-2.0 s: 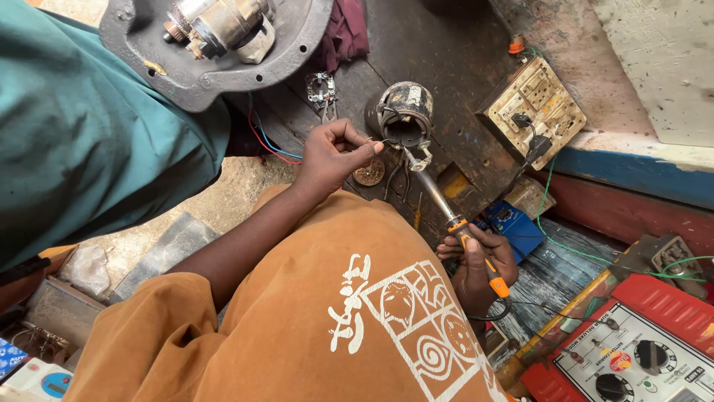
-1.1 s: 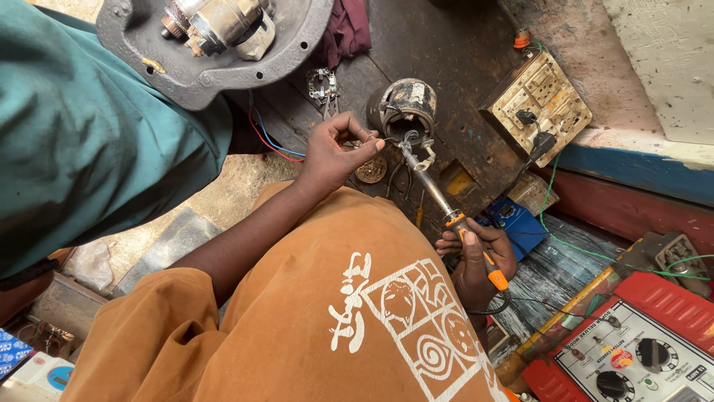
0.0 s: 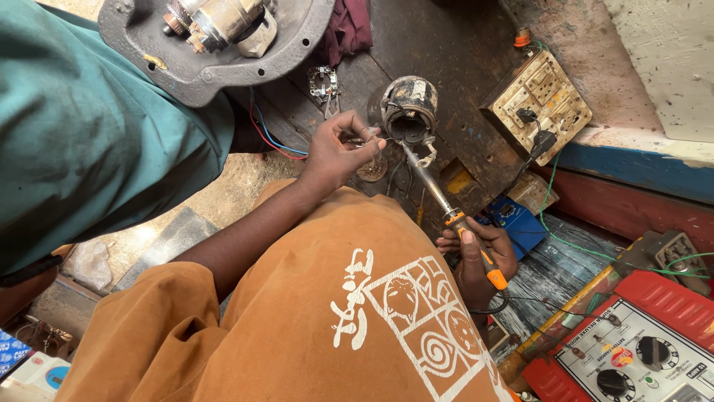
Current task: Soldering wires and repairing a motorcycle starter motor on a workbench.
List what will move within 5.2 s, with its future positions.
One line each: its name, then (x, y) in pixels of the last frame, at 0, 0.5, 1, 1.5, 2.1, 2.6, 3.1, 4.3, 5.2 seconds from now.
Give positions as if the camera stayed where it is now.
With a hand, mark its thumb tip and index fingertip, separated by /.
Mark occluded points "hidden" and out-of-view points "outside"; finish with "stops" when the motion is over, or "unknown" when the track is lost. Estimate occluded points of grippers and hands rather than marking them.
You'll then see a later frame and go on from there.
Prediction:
orange and grey soldering iron: (454, 218) (453, 218) (453, 218) (473, 204) (471, 200) stops
right hand: (472, 233)/(471, 224) (468, 232)/(469, 223) (469, 233)/(470, 223) (492, 216)/(489, 206) (491, 214)/(489, 201) stops

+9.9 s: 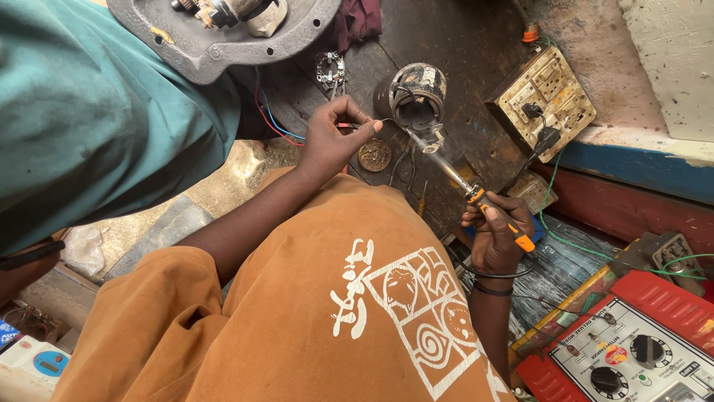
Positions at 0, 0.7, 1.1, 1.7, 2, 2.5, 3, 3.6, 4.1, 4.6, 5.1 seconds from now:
orange and grey soldering iron: (475, 194) (487, 245) (507, 247) (497, 240) (506, 238) (511, 242) (504, 247) (501, 245) (502, 244) (496, 228) (491, 221)
red-handled pliers: (338, 92) (338, 92) (338, 92) (334, 126) (337, 123) (371, 107) (382, 100) (370, 111) stops
small carbon brush with wire lead: hidden hidden hidden hidden hidden (331, 86) hidden hidden hidden (264, 68) (263, 55)
left hand: (377, 126)/(362, 129) (393, 172)/(379, 171) (423, 165)/(415, 154) (340, 123)/(314, 116) (342, 132)/(321, 123) (343, 87)/(329, 83) (346, 104)/(336, 97) (340, 96)/(332, 99) (311, 91)/(302, 98) (255, 65)/(250, 55) (248, 52)/(243, 42)
right hand: (494, 208)/(495, 196) (509, 260)/(505, 248) (528, 262)/(525, 250) (518, 256)/(514, 246) (526, 253)/(520, 243) (532, 260)/(528, 250) (523, 263)/(518, 253) (519, 261)/(516, 252) (522, 261)/(517, 249) (517, 242)/(513, 233) (511, 237)/(507, 226)

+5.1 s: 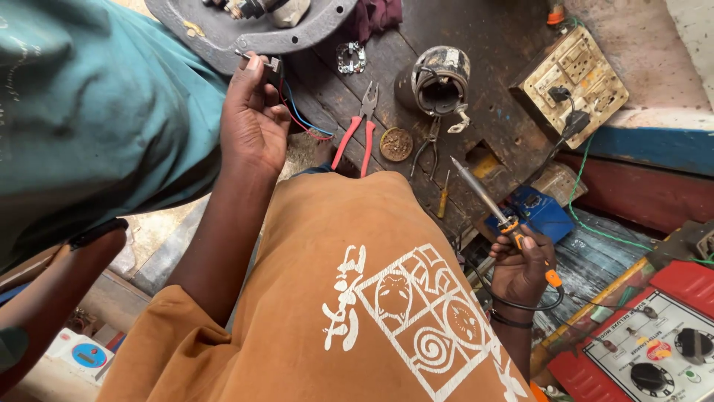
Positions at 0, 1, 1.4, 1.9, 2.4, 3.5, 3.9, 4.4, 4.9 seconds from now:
orange and grey soldering iron: (509, 224) (505, 222) (506, 221) (506, 220) (496, 226) (495, 234) (503, 223) (517, 225) (526, 217)
small carbon brush with wire lead: (270, 67) (261, 63) (251, 63) (253, 54) (291, 65) hidden hidden hidden hidden
left hand: (253, 65)/(249, 55) (247, 61)/(249, 63) (245, 59)/(253, 83) (239, 49)/(255, 45) (327, 137)/(331, 147) (362, 101)/(368, 113) (346, 141)/(350, 146) (353, 180)/(351, 179) (348, 184)/(345, 183)
right hand: (531, 242)/(527, 229) (529, 238)/(523, 227) (528, 236)/(522, 224) (528, 234)/(522, 222) (519, 240)/(511, 230) (515, 249)/(508, 238) (525, 238)/(515, 228) (540, 240)/(526, 228) (548, 232)/(534, 220)

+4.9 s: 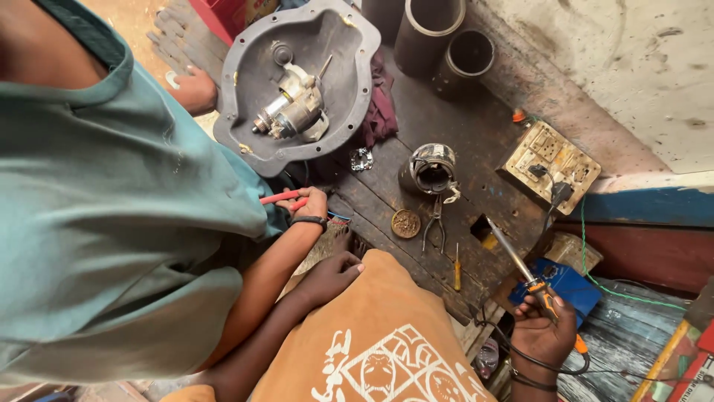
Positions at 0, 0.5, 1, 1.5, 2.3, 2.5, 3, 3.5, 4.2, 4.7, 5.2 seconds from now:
orange and grey soldering iron: (537, 287) (522, 301) (529, 309) (521, 305) (527, 315) (525, 319) (521, 311) (530, 316) (531, 336) (595, 359) (508, 343)
red-handled pliers: (292, 199) (292, 199) (292, 199) (292, 199) (381, 232) (377, 249) (356, 287) (354, 287) (372, 271) (358, 216) (418, 274)
small carbon brush with wire lead: hidden hidden hidden hidden (420, 237) (418, 250) (402, 292) (399, 283) (412, 236) hidden hidden
left hand: (362, 268)/(360, 268) (288, 199)/(283, 189) (291, 218)/(288, 222) (284, 233)/(293, 223) (361, 250)/(346, 206) (358, 275)/(349, 238) (358, 305)/(356, 274) (345, 302)/(351, 293) (372, 291)/(380, 282) (384, 226)/(372, 224) (430, 285)/(414, 279)
right hand: (562, 300)/(546, 289) (548, 318)/(537, 309) (551, 323)/(545, 316) (545, 316)/(539, 310) (548, 328)/(543, 319) (546, 330)/(542, 322) (541, 322)/(538, 314) (548, 327)/(545, 319) (554, 351)/(549, 340) (624, 385)/(618, 374) (533, 368)/(542, 357)

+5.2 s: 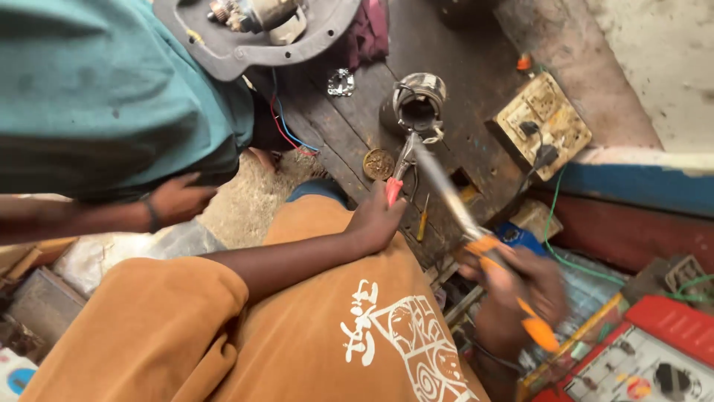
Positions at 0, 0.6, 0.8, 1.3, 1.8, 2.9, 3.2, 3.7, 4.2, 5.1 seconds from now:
orange and grey soldering iron: (480, 241) (392, 227) (393, 219) (381, 209) (382, 213) (374, 212) (372, 210) (369, 209) (373, 212) (374, 213)
red-handled pliers: (395, 182) (390, 196) (388, 196) (391, 201) (389, 203) (385, 203) stops
left hand: (402, 200)/(385, 194) (402, 211)/(383, 209) (403, 212)/(379, 208) (403, 221)/(381, 214) (401, 224)/(378, 220) (397, 221)/(379, 221) (394, 219)/(378, 219) (397, 219)/(381, 216) stops
right hand: (499, 263)/(509, 256) (399, 247)/(407, 236) (399, 239)/(409, 231) (383, 228)/(394, 221) (382, 231)/(392, 226) (374, 228)/(384, 223) (371, 227)/(383, 222) (368, 225)/(377, 218) (374, 230)/(384, 222) (375, 230)/(383, 223)

